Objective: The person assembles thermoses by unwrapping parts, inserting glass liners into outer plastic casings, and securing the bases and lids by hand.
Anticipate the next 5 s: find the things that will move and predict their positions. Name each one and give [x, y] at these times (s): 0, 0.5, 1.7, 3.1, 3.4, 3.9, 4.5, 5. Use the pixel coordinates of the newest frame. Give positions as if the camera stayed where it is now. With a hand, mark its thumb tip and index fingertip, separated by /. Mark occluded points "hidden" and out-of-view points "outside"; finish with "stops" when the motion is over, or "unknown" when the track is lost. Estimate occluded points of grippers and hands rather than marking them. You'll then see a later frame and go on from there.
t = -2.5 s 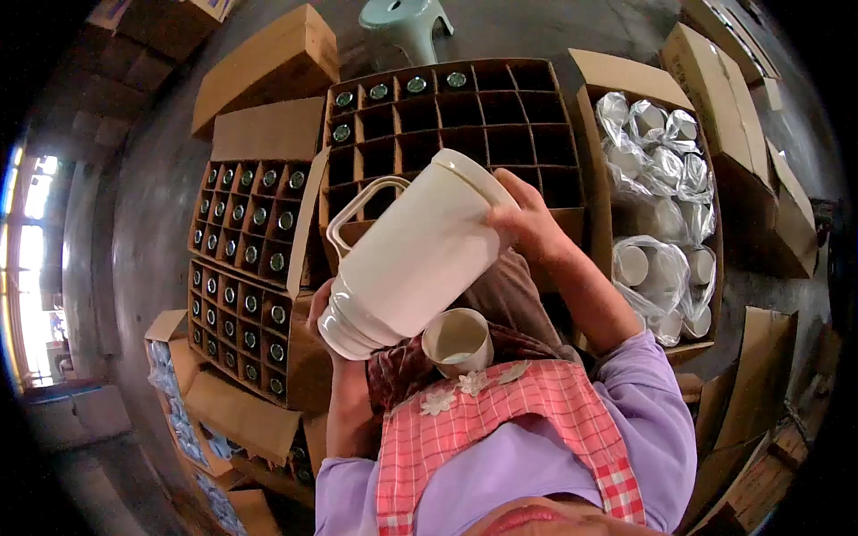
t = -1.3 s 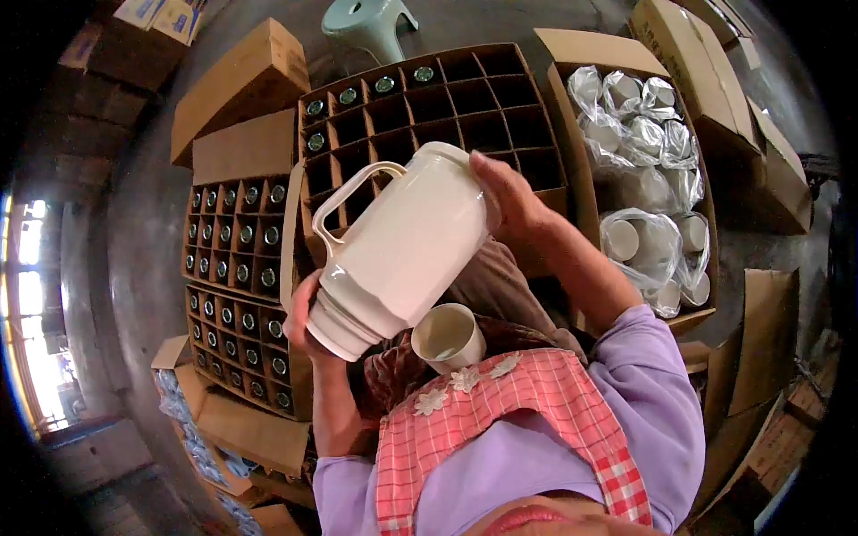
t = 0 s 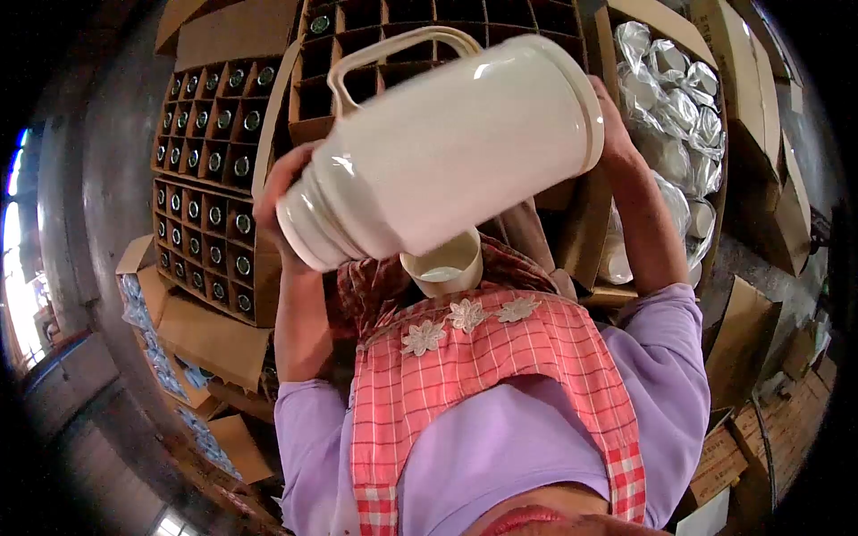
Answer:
cream thermos casing: [440, 154] [471, 149] [482, 217] [413, 189] [432, 197] [381, 191] [430, 180] [430, 180]
cream cup lid: [444, 263] [444, 263] [444, 263] [475, 282] [434, 286] [421, 293] hidden hidden
round cream thermos base: [570, 96] [617, 119] [519, 150] [462, 60] [451, 128] [367, 111] [421, 97] [421, 97]
clear plastic bag: hidden hidden hidden hidden hidden [524, 244] [508, 85] [472, 37]
left hand: [329, 172]/[318, 145] [373, 177]/[368, 137] [408, 210]/[392, 173] [359, 219]/[368, 191] [354, 214]/[351, 194] [302, 188]/[311, 173] [477, 74]/[476, 74] [453, 52]/[448, 55]
right hand: [559, 84]/[544, 84] [604, 114]/[598, 87] [480, 77]/[491, 70] [502, 239]/[486, 228] [589, 219]/[585, 213] [516, 242]/[514, 235] [497, 40]/[491, 34] [467, 35]/[461, 37]

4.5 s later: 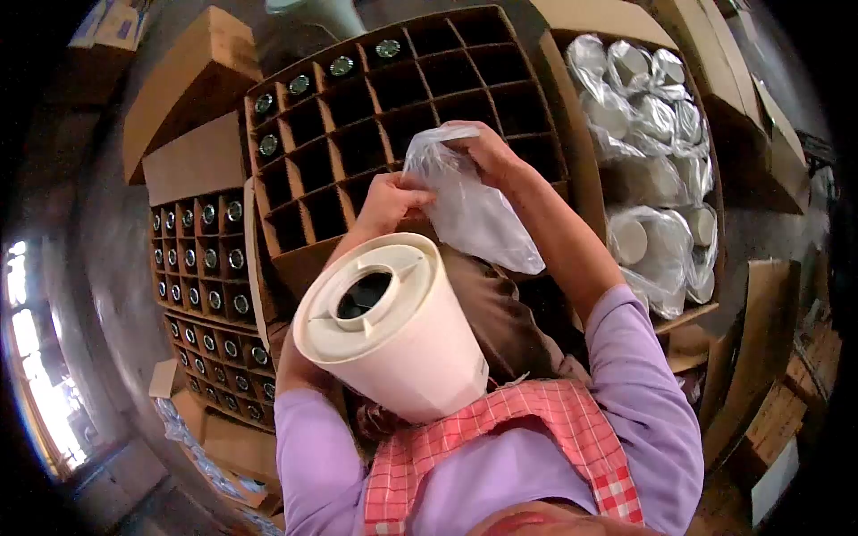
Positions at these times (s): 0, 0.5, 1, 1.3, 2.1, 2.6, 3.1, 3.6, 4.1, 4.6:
cream thermos casing: [409, 342] [409, 342] [409, 342] [430, 315] [653, 175] [616, 182] stops
cream cup lid: hidden hidden hidden hidden [663, 188] [622, 182] stops
round cream thermos base: [366, 296] [366, 296] [366, 296] [398, 244] hidden hidden hidden hidden hidden hidden
clear plastic bag: [466, 201] [416, 163] [395, 253] [394, 302] [672, 174] [623, 180] [634, 180] stops
cream thermos casing: hidden hidden hidden hidden hidden [674, 181] [675, 168] [676, 387] [434, 386] [446, 359]
cream cup lid: hidden hidden hidden hidden hidden [676, 178] [674, 163] [625, 228] [546, 311] [453, 387]
round cream thermos base: hidden hidden hidden hidden hidden hidden hidden hidden [441, 238] [445, 261]
clear plastic bag: hidden hidden hidden hidden hidden [676, 185] [680, 172] [653, 401] [421, 401] [547, 126]
left hand: [431, 195]/[432, 189] [398, 181]/[395, 184] [304, 361]/[308, 373] [420, 439]/[419, 431] [405, 452]/[399, 404] [412, 372]/[411, 340] [411, 343]/[413, 320] [547, 269]/[567, 262] [354, 366]/[373, 282] [430, 420]/[378, 321]
right hand: [442, 139]/[435, 131] [406, 156]/[402, 156] [522, 366]/[512, 358] [519, 434]/[502, 431] [659, 196]/[661, 186] [660, 195]/[660, 187] [695, 171]/[690, 169] outside [516, 344]/[518, 284] [676, 203]/[686, 183]

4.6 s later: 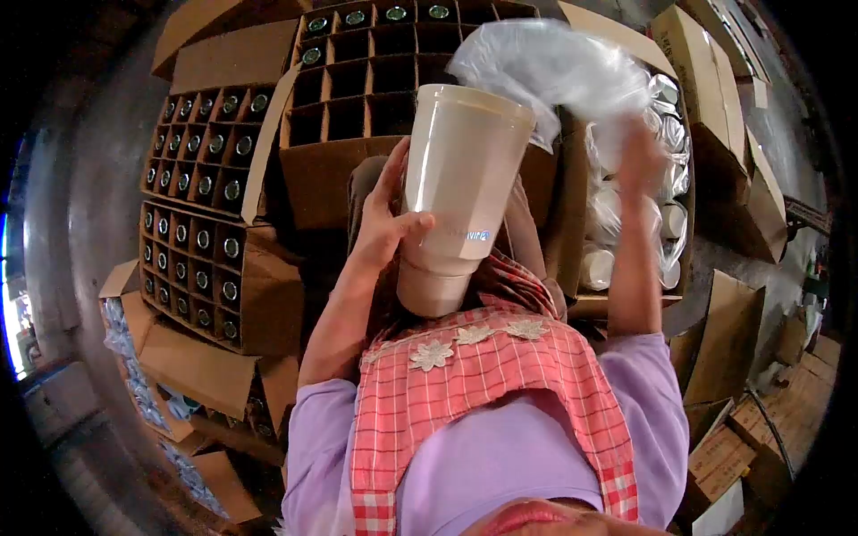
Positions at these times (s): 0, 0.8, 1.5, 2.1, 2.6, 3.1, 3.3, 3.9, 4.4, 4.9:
cream thermos casing: [460, 181] [495, 128] [384, 90] [359, 105] [342, 125] [311, 128] [312, 127] [346, 239] [338, 217] [441, 154]
cream cup lid: [432, 285] [438, 262] stops
round cream thermos base: [477, 102] [565, 75] [449, 55] [451, 54] [442, 70] stops
silver glass liner: [438, 12] [438, 12] [438, 12] [438, 12] [435, 11] outside [482, 82] [442, 256] [398, 193] [342, 196]
left hand: [440, 221]/[407, 141] [455, 241]/[377, 161] [300, 138]/[290, 122] [302, 126]/[300, 127] [279, 152]/[288, 146] [250, 164]/[258, 154] [238, 162]/[256, 144] [256, 212]/[288, 187] [259, 232]/[282, 216] [335, 227]/[264, 149]
right hand: [649, 139]/[657, 128] [581, 80]/[581, 75] [515, 9]/[471, 24] [437, 62]/[439, 50] [439, 14]/[439, 4] outside [483, 12]/[441, 4] [402, 120]/[407, 129] [419, 238]/[416, 161] [534, 151]/[520, 127]

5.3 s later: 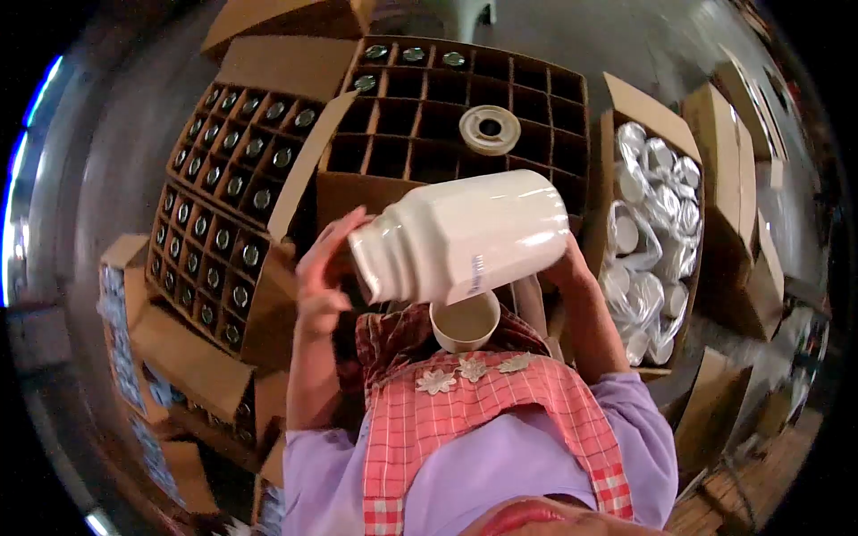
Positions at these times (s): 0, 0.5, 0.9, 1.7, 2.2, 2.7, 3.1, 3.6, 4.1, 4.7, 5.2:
cream thermos casing: [463, 239] [399, 218] [374, 216] [412, 211] [433, 218] [448, 214] [462, 216] [465, 197] [468, 232] [504, 236] [521, 245]
round cream thermos base: [489, 129] [490, 128] [489, 136] [478, 180] [504, 157] [503, 154] [507, 159] [515, 135] [520, 221] [572, 201] [589, 200]
silver glass liner: [394, 229] [397, 208] [399, 195] hidden hidden hidden hidden hidden hidden hidden hidden
left hand: [366, 291]/[366, 216] [337, 229]/[343, 217] [326, 231]/[333, 217] [331, 243]/[357, 217] [359, 246]/[357, 227] [361, 226]/[357, 206] [375, 221]/[372, 202] [382, 223]/[374, 201] [398, 241]/[411, 222] [397, 231]/[396, 205] [428, 243]/[426, 217]
right hand: [531, 227]/[519, 215] [489, 137]/[494, 135] [489, 138]/[499, 129] [511, 263]/[509, 180] [527, 179]/[503, 167] [540, 166]/[529, 161] [548, 167]/[537, 166] [573, 167]/[552, 168] [585, 247]/[581, 238] [589, 205]/[578, 207] [596, 207]/[587, 197]

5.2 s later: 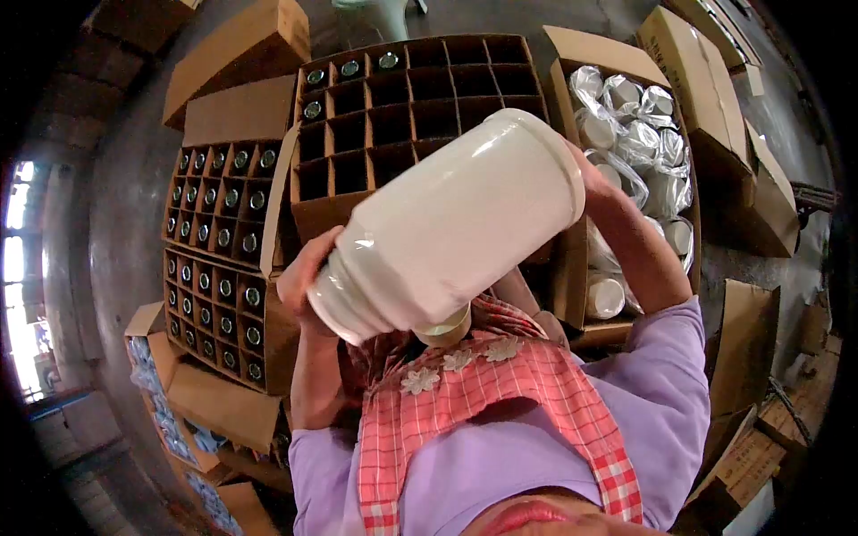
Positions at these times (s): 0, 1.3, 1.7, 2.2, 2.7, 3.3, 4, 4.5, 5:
cream thermos casing: [446, 228] [448, 265] [379, 259] [355, 224] [407, 195] [396, 251] [415, 245] [415, 245] [427, 238]
cream cup lid: [445, 328] [445, 328] [468, 316] [472, 286] [503, 266] [450, 328] hidden hidden hidden
round cream thermos base: [547, 158] [452, 233] [323, 224] [323, 163] [382, 106] [360, 190] [404, 172] [404, 172] [415, 173]
clear plastic bag: hidden hidden hidden [556, 316] [556, 316] [529, 256] [435, 110] [428, 134] [429, 229]
left hand: [347, 253]/[342, 229] [364, 282]/[349, 221] [359, 293]/[344, 277] [362, 261]/[362, 242] [350, 235]/[334, 210] [324, 243]/[329, 233] [412, 117]/[410, 94] [352, 155]/[350, 147] [401, 349]/[404, 343]
right hand: [526, 164]/[518, 156] [483, 198]/[474, 197] [487, 340]/[489, 281] [507, 271]/[460, 293] [530, 257]/[494, 277] [544, 258]/[539, 257] [475, 122]/[455, 111] [491, 131]/[477, 126] [512, 315]/[497, 313]

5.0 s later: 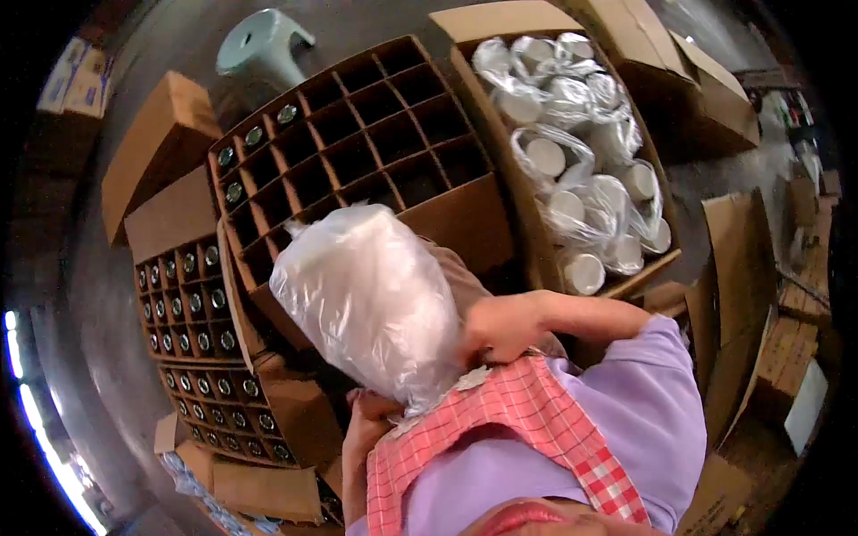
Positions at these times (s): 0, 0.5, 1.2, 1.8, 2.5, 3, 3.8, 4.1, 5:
cream thermos casing: [375, 301] [387, 259] [628, 117] [582, 142] [585, 152] stops
cream cup lid: hidden [478, 364] [602, 78] [590, 124] [588, 146] stops
clear plastic bag: [369, 301] [401, 269] [648, 129] [596, 143] [592, 156] stops
cream thermos casing: hidden hidden hidden [623, 141] [618, 123] [477, 240] [398, 282] [447, 274] [390, 337]
clear plastic bag: hidden hidden hidden [627, 138] [625, 108] [448, 268] [500, 189] [524, 284] [469, 384]
cream cup lid: hidden hidden hidden hidden hidden hidden [381, 382] [431, 387] [401, 435]
left hand: [390, 413]/[391, 407] [441, 455]/[442, 439] [400, 323]/[374, 264] [392, 279]/[378, 251] [370, 271]/[364, 251] [440, 219]/[466, 203] [384, 370]/[330, 307] [431, 377]/[380, 318] [391, 418]/[303, 400]
right hand: [477, 363]/[462, 365] [372, 370]/[368, 362] [638, 143]/[632, 132] [567, 172]/[570, 168] [641, 125]/[638, 122] [522, 394]/[488, 390] [541, 65]/[518, 60] [494, 226]/[493, 219] [414, 204]/[403, 196]

